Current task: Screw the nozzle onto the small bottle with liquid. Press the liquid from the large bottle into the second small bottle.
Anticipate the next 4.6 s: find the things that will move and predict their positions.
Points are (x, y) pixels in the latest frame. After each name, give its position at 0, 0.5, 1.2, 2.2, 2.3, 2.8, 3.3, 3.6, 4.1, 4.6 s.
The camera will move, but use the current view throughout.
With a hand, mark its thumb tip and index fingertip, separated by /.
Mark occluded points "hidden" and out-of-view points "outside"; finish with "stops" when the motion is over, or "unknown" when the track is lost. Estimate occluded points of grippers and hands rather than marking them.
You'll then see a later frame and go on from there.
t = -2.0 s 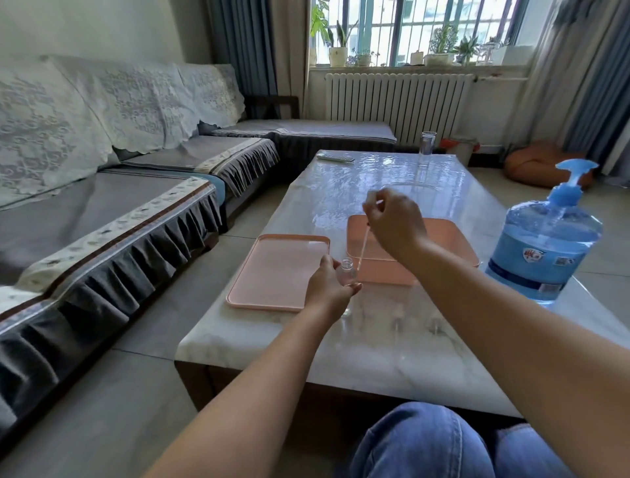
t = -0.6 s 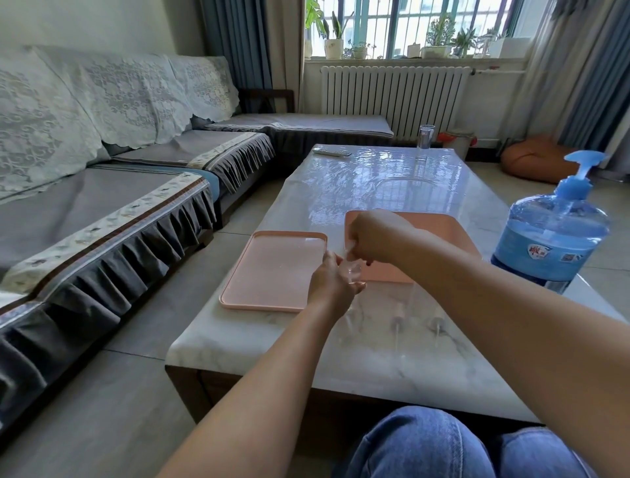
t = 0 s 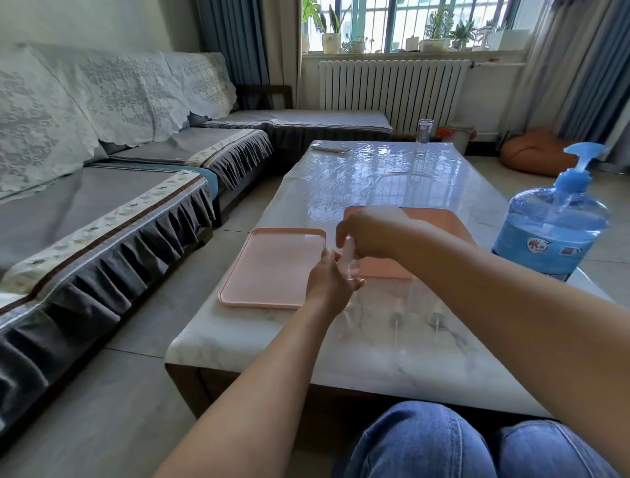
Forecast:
white spray nozzle with tube: (348, 246) (348, 252) (352, 247) (361, 241) (361, 241) (361, 241) hidden hidden hidden hidden
small clear bottle: (348, 271) (348, 271) (353, 270) (362, 260) (362, 260) (362, 260) hidden hidden hidden hidden
small clear bottle: hidden hidden hidden (427, 280) (438, 267) (528, 176) (536, 165) stops
left hand: (363, 277)/(340, 256) (363, 280)/(341, 258) (368, 276)/(348, 261) (443, 289)/(419, 271) (455, 269)/(429, 258) (552, 184)/(525, 166) (556, 172)/(534, 152) (560, 168)/(537, 147) (562, 171)/(543, 146) (560, 173)/(539, 150)
right hand: (353, 250)/(338, 239) (341, 248)/(350, 243) (353, 253)/(351, 243) (459, 228)/(448, 208) (477, 214)/(466, 196) (578, 123)/(558, 121) (569, 133)/(543, 134) (570, 131)/(543, 132) (564, 137)/(541, 134) (559, 143)/(535, 144)

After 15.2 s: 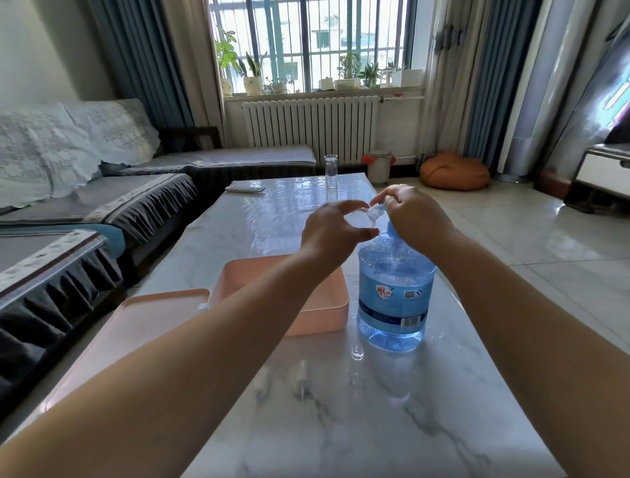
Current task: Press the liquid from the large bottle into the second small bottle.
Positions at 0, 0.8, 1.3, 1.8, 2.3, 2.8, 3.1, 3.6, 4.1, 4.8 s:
right hand: (390, 193)/(374, 200) (391, 187)/(377, 194) (397, 191)/(384, 200) (398, 188)/(386, 193) (396, 185)/(381, 193) (395, 188)/(378, 195) (393, 186)/(381, 192) (392, 192)/(381, 200) stops

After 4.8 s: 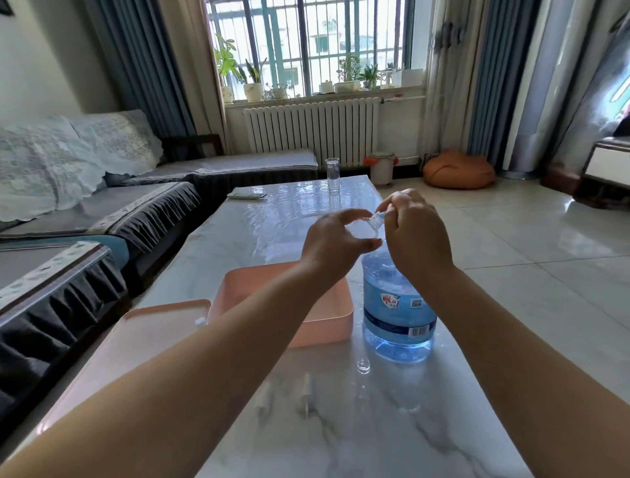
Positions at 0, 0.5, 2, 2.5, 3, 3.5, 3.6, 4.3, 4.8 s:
right hand: (396, 201)/(386, 206) (395, 190)/(385, 196) (397, 199)/(387, 201) (396, 192)/(386, 193) (397, 201)/(382, 202) (397, 197)/(383, 196) (396, 203)/(383, 201) (396, 205)/(382, 205) (393, 197)/(379, 196)

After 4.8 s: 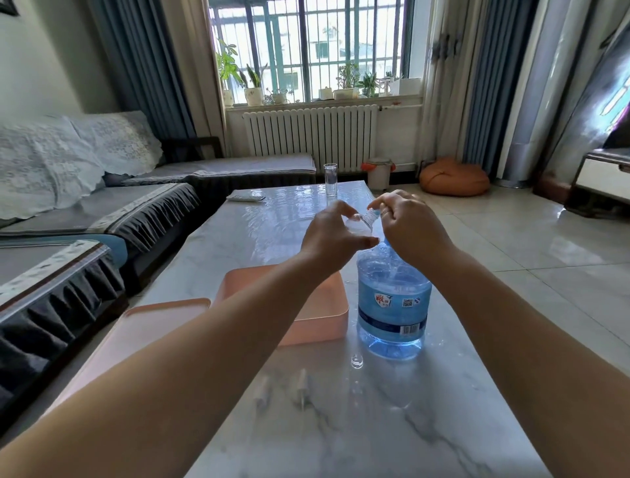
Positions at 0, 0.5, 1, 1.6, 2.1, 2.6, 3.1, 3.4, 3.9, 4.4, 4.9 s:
right hand: (386, 203)/(373, 203) (387, 213)/(375, 212) (388, 215)/(375, 214) (387, 214)/(376, 213) (387, 205)/(373, 207) (386, 214)/(374, 214) (389, 211)/(376, 209) (387, 208)/(373, 209) (389, 214)/(376, 216) (387, 207)/(375, 207) (387, 210)/(374, 210)

